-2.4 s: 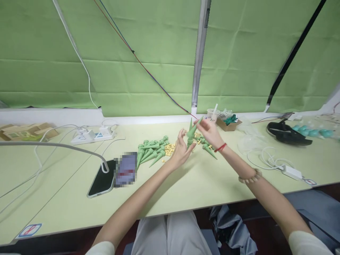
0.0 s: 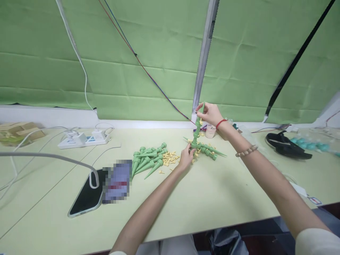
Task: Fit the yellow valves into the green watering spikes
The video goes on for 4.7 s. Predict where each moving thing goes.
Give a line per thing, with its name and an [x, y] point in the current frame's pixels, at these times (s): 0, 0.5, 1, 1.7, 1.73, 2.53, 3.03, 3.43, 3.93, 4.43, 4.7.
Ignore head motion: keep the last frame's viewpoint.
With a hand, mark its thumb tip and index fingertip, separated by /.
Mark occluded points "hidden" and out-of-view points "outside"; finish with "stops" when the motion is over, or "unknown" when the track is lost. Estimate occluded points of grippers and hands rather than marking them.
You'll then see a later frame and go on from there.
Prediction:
green watering spike: [198, 126] [195, 134] [196, 138] [196, 138] [196, 138] [200, 136] [196, 136] [197, 136] [203, 129] [213, 134] [223, 132]
green watering spike: [201, 113] [197, 122] [199, 124] [198, 125] [198, 125] [213, 116] [214, 164] stops
green watering spike: [195, 135] [194, 144] [195, 149] [195, 149] [195, 149] [197, 150] [194, 148] [194, 149] [194, 145] [194, 142] [195, 142]
green watering spike: [194, 145] [192, 155] [193, 161] [194, 161] [194, 162] [194, 163] [193, 161] [194, 161] [193, 159] [193, 155] [193, 158]
small yellow valve: hidden hidden hidden hidden hidden [223, 114] [215, 123] [209, 129] [216, 123] [227, 128] [233, 131]
left hand: [195, 149]/[196, 148] [195, 149]/[195, 145] [197, 154]/[196, 149] [200, 155]/[195, 148] [200, 155]/[195, 148] [200, 156]/[201, 150] [199, 155]/[193, 150] [200, 160]/[194, 150] [196, 158]/[197, 152] [197, 158]/[194, 150] [188, 155]/[180, 144]
right hand: [199, 113]/[197, 110] [203, 117]/[200, 118] [198, 154]/[195, 154] [198, 151]/[196, 151] [199, 150]/[197, 150] [212, 106]/[220, 110] [206, 163]/[209, 156] [197, 134]/[207, 129] [203, 126]/[213, 120] [212, 132]/[224, 127] [215, 137]/[228, 131]

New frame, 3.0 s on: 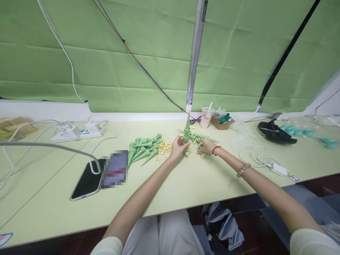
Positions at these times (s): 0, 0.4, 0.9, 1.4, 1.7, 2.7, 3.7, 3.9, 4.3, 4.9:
green watering spike: [188, 125] [188, 126] [194, 118] [203, 122] [213, 120] [204, 126] [209, 143] [209, 143] [202, 140] [217, 141]
green watering spike: [185, 149] [186, 149] [185, 147] [185, 144] [185, 146] [182, 143] [174, 140] [176, 139] hidden hidden
small yellow valve: [204, 111] [199, 118] [205, 111] [216, 116] [221, 119] [211, 123] [215, 141] [214, 142] hidden hidden
left hand: [191, 143]/[185, 139] [191, 148]/[187, 139] [189, 146]/[190, 141] [189, 146]/[187, 139] [181, 144]/[173, 134] [182, 149]/[180, 139] [172, 136]/[173, 135] [172, 134]/[175, 135] [178, 131]/[179, 132] [178, 132]/[180, 129]
right hand: [198, 151]/[201, 144] [187, 123]/[197, 118] [192, 114]/[202, 109] [201, 120]/[213, 115] [205, 125]/[217, 119] [200, 124]/[209, 122] [203, 145]/[214, 141] [203, 145]/[214, 142] [196, 143]/[204, 140] [212, 146]/[221, 145]

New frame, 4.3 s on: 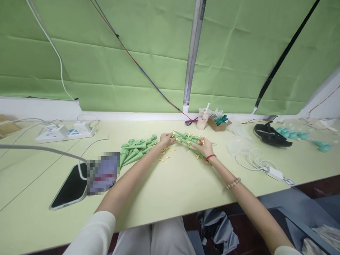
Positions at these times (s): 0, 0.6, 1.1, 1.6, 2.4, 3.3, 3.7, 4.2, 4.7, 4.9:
green watering spike: [198, 142] [214, 144] [220, 157] [213, 156] [201, 161] [198, 161] [201, 160] [210, 159] [200, 148] [196, 146]
green watering spike: [198, 152] [198, 152] [210, 158] [201, 191] [185, 168] [181, 163] [189, 157] stops
left hand: [174, 132]/[175, 134] [174, 133]/[176, 131] [205, 155]/[208, 156] [208, 191]/[209, 181] [184, 171]/[190, 165] [179, 165]/[182, 160] [188, 157]/[191, 157] [186, 159]/[187, 158] [186, 160]/[187, 159] [185, 159]/[185, 155]
right hand: [192, 145]/[201, 143] [209, 149]/[218, 148] [213, 162]/[223, 156] [212, 161]/[223, 157] [205, 160]/[213, 156] [206, 146]/[208, 142] [203, 168]/[204, 159] [210, 161]/[216, 161] [198, 149]/[201, 147] [193, 147]/[195, 147]

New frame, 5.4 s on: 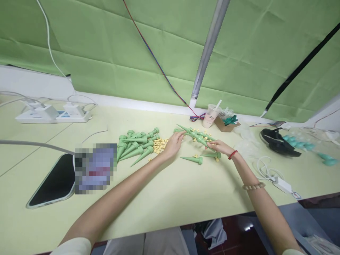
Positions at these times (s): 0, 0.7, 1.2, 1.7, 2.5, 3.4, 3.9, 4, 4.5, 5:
green watering spike: [193, 159] [193, 159] [193, 159] [193, 159] [193, 159] [193, 159] [193, 159] [193, 159] [194, 158] [197, 152]
green watering spike: [198, 138] [210, 145] [184, 137] [175, 150] [169, 150] [177, 165] [183, 167] [184, 165] [180, 155] [183, 156]
small yellow valve: hidden hidden hidden [188, 143] [175, 151] [182, 161] [188, 167] [188, 170] [185, 160] [187, 161]
left hand: [183, 135]/[186, 133] [202, 130]/[203, 130] [183, 128]/[187, 134] [178, 150]/[173, 143] [173, 154]/[169, 143] [182, 165]/[181, 152] [188, 169]/[187, 154] [187, 170]/[187, 156] [182, 161]/[181, 151] [185, 158]/[189, 150]
right hand: [205, 144]/[205, 150] [211, 144]/[212, 154] [200, 140]/[202, 149] [189, 144]/[186, 141] [174, 150]/[175, 150] [184, 162]/[186, 166] [190, 165]/[195, 175] [189, 164]/[196, 176] [193, 159]/[192, 158] [201, 153]/[194, 152]

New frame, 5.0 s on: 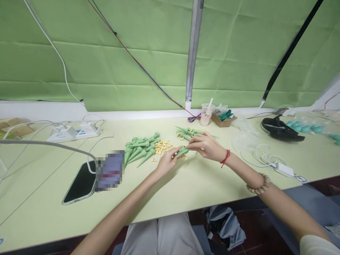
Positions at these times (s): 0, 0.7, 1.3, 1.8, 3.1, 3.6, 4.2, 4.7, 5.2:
green watering spike: [211, 150] [211, 150] [211, 150] [211, 150] [202, 143] [209, 157] [208, 157] [209, 156] [210, 152]
green watering spike: [190, 147] [197, 144] [188, 153] [188, 144] [193, 149] [200, 157] [199, 154] [200, 153] [200, 151]
green watering spike: [180, 153] [184, 153] [184, 157] [184, 149] [187, 153] [193, 156] [192, 153] stops
green watering spike: [200, 145] [200, 145] [200, 145] [200, 145] [200, 145] [200, 145] [203, 145] [229, 161] [222, 152]
small yellow valve: [184, 157] [186, 158] [188, 161] [188, 156] [188, 161] [190, 161] [190, 160] [196, 156] [198, 155]
left hand: [182, 155]/[185, 148] [183, 156]/[187, 148] [183, 159]/[187, 149] [185, 152]/[187, 146] [190, 155]/[193, 153] [194, 155]/[196, 157] [192, 153]/[197, 148] [194, 153]/[197, 148] [192, 145]/[195, 144]
right hand: [193, 147]/[188, 148] [196, 141]/[189, 134] [188, 149]/[179, 143] [207, 141]/[207, 133] [202, 152]/[195, 139] [205, 165]/[206, 154] [205, 142]/[202, 143] [231, 162]/[225, 159] [218, 151]/[216, 143]

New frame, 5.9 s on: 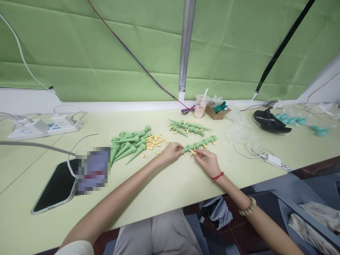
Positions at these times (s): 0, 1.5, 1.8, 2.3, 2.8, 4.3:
green watering spike: [202, 143] [199, 135] [201, 141] [199, 142] [199, 141] [192, 141]
green watering spike: [195, 146] [194, 140] [195, 143] [191, 141] [192, 141] [186, 141]
green watering spike: [187, 149] [188, 145] [189, 145] [184, 140] [185, 140] [178, 139]
green watering spike: [210, 140] [205, 131] [206, 139] [208, 143] [210, 142] [200, 143]
green watering spike: hidden hidden [208, 132] [210, 132] [227, 139] [210, 144]
small yellow valve: [192, 152] [192, 147] [191, 150] [184, 144] [184, 144] [178, 143]
left hand: [186, 152]/[185, 151] [187, 149]/[191, 148] [185, 147]/[189, 148] [181, 141]/[183, 141] [180, 140]/[184, 139] [136, 163]/[135, 159]
right hand: [195, 155]/[192, 152] [189, 149]/[192, 155] [189, 150]/[191, 157] [210, 136]/[210, 130] [225, 135]/[230, 134] [180, 153]/[178, 152]

